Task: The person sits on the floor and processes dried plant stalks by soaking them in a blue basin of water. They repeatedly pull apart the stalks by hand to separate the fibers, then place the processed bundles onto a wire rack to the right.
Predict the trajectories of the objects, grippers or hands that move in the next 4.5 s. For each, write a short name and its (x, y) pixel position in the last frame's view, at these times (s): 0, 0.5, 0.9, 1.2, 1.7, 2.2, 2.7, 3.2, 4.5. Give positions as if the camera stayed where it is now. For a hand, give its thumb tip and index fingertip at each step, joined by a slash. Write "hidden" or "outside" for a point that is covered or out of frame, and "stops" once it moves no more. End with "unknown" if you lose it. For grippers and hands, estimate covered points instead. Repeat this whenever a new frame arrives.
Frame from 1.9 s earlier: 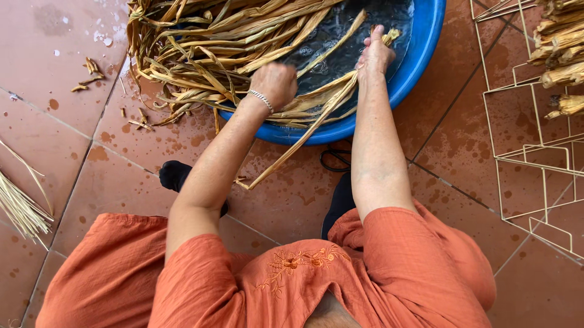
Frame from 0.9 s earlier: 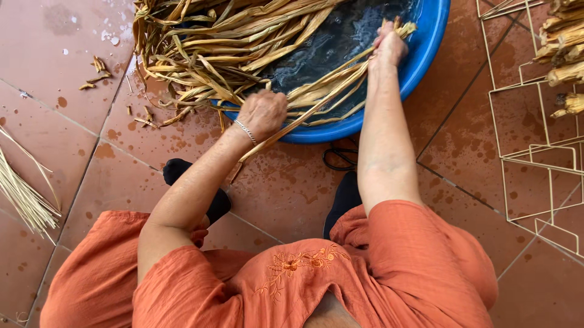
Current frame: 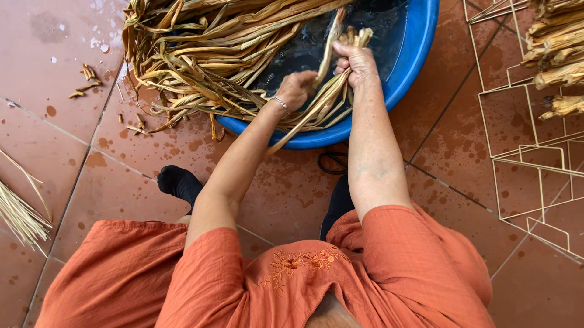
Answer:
left hand: (307, 85)/(318, 79) (326, 63)/(326, 62) (332, 61)/(326, 70) (339, 59)/(335, 66) (339, 58)/(333, 62) (322, 100)/(317, 105) (280, 123)/(272, 130) (281, 37)/(285, 28) (338, 65)/(332, 71)
right hand: (337, 43)/(340, 39) (335, 44)/(340, 42) (342, 36)/(341, 41) (345, 35)/(347, 37) (344, 39)/(343, 40) (364, 47)/(363, 46) (376, 44)/(376, 46) (363, 34)/(367, 42) (358, 38)/(357, 38)

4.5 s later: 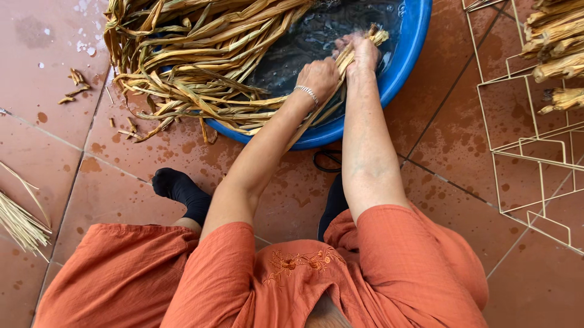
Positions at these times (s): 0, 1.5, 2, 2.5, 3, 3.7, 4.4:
bundle of wet tan stalks: (330, 89) (336, 81) (325, 79) (322, 63) (304, 83) (304, 84) (311, 78)
left hand: (333, 64)/(328, 71) (275, 91)/(274, 89) (287, 88)/(287, 79) (280, 59)/(258, 58) (271, 52)/(284, 60) (285, 55)/(294, 59) (289, 58)/(288, 59)
right hand: (355, 35)/(353, 36) (338, 21)/(343, 5) (315, 79)/(313, 73) (319, 56)/(318, 55) (274, 67)/(291, 75) (280, 56)/(290, 51) (315, 47)/(319, 46)

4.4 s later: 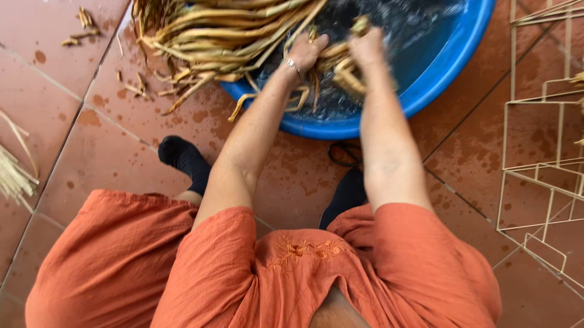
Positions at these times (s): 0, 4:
bundle of wet tan stalks: (343, 64) (568, 89)
left hand: (328, 38)/(324, 39) outside
right hand: (353, 32)/(358, 31) outside

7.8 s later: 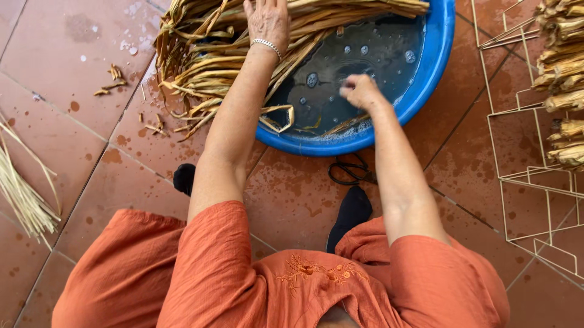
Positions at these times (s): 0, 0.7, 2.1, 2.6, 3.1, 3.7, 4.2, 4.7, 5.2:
large pile of dried stalks: (242, 47) (236, 57) (236, 57) (236, 57) (261, 29) (272, 40) (264, 40) (264, 29) (263, 59)
thin bunch of tan stalks: hidden (345, 91) (344, 109) (321, 123) (320, 128) (342, 116) (339, 116) (338, 105) (342, 99)
left hand: (286, 14)/outside (352, 91)/(349, 87) (321, 142)/(312, 148) (280, 128)/(267, 113) (281, 16)/(282, 3) (281, 85)/(300, 62) (277, 88)/(280, 62) (322, 27)/(318, 16) (331, 71)/(328, 74)
right hand: (341, 91)/(344, 86) (353, 65)/(353, 60) (377, 65)/(375, 62) (389, 60)/(384, 60) (383, 49)/(378, 54) (363, 44)/(378, 44) (361, 45)/(369, 42) (364, 44)/(368, 41) (382, 38)/(365, 37)

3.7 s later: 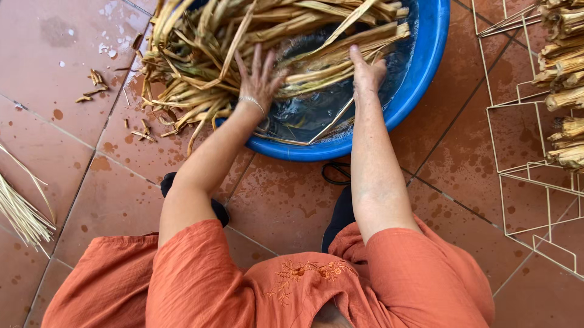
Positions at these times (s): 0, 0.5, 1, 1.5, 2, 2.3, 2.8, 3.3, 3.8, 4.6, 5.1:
large pile of dried stalks: (255, 50) (246, 52) (246, 40) (246, 82) stops
thin bunch of tan stalks: (333, 123) (330, 124) (329, 113) (333, 108) (334, 116) (337, 118) (389, 104) (354, 108) (380, 131) (358, 129) (343, 113)
left hand: (268, 93)/(288, 68) (264, 96)/(267, 68) (310, 31)/(304, 18) (320, 79)/(317, 82) (334, 80)/(337, 78) (350, 73)/(345, 74) (358, 140)/(351, 141) (270, 138)/(265, 148) (325, 118)/(334, 107) (317, 90)/(314, 89) (336, 100)/(334, 92)
right hand: (353, 48)/(369, 46) (351, 50)/(360, 45) (355, 49)/(358, 45) (373, 44)/(355, 42) (339, 60)/(339, 59) (353, 58)/(347, 62) (482, 38)/(469, 37) (486, 44)/(469, 45) (412, 56)/(402, 68) (355, 79)/(355, 81) (363, 58)/(354, 60)

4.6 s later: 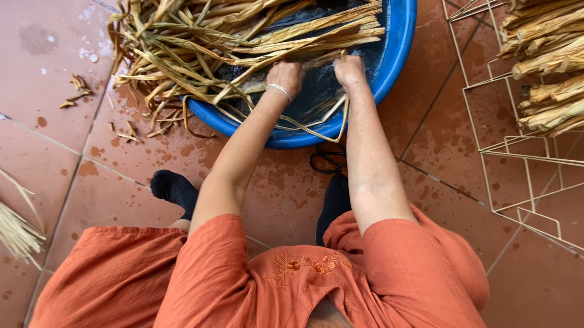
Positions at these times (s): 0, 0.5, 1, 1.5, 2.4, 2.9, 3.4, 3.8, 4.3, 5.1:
thin bunch of tan stalks: (342, 108) (323, 88) (321, 97) (336, 77) (329, 94) (320, 94) (322, 91) (317, 83) (331, 75) (332, 89)
left hand: (300, 72)/(297, 72) (316, 76)/(314, 70) (332, 53)/(328, 58) (331, 87)/(324, 93) (282, 85)/(282, 82) (303, 78)/(305, 73) (324, 55)/(323, 60) (329, 67)/(323, 73) (297, 107)/(289, 111) (233, 111)/(232, 109)
right hand: (335, 57)/(335, 61) (335, 30)/(328, 33) (336, 33)/(327, 40) (388, 8)/(379, 16) (358, 22)/(358, 34) (344, 38)/(343, 43) (333, 37)/(326, 41) (354, 29)/(348, 34) outside/(416, 11) outside/(399, 16)

